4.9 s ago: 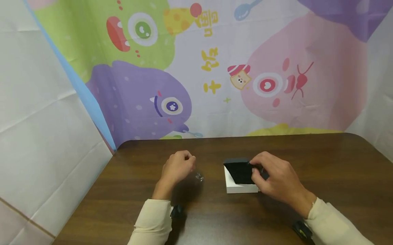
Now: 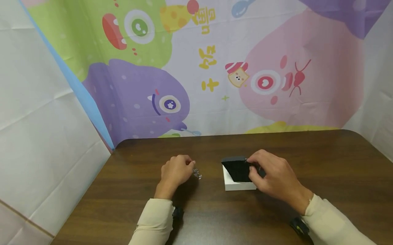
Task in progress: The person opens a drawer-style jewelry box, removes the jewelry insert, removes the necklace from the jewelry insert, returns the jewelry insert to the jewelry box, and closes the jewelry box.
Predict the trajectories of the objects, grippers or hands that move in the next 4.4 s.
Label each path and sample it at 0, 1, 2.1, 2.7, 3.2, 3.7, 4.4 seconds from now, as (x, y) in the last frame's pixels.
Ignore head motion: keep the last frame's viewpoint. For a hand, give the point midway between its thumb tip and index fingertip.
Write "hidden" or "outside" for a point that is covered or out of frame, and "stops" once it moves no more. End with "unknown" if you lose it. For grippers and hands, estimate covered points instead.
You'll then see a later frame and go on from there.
left hand: (192, 161) (202, 165) (211, 169) (220, 167) (224, 169) stops

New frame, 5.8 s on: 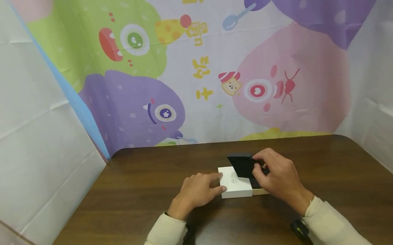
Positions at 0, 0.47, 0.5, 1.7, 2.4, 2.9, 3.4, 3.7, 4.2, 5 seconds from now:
black jewelry insert: (244, 166) (247, 165) (247, 165) (254, 164) (258, 163) (259, 163) (260, 164) (260, 165) (261, 166) (262, 169)
right hand: (251, 159) (254, 158) (254, 158) (260, 156) (264, 153) (265, 153) stops

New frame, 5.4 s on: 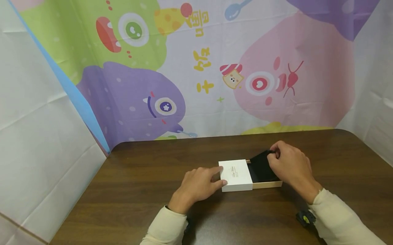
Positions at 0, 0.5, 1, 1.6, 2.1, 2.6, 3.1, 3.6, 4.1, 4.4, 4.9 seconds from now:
right hand: (266, 151) (266, 153) (265, 155) (264, 157) (264, 158) (264, 159) (264, 160) (264, 161) (264, 162) (266, 161) (268, 162)

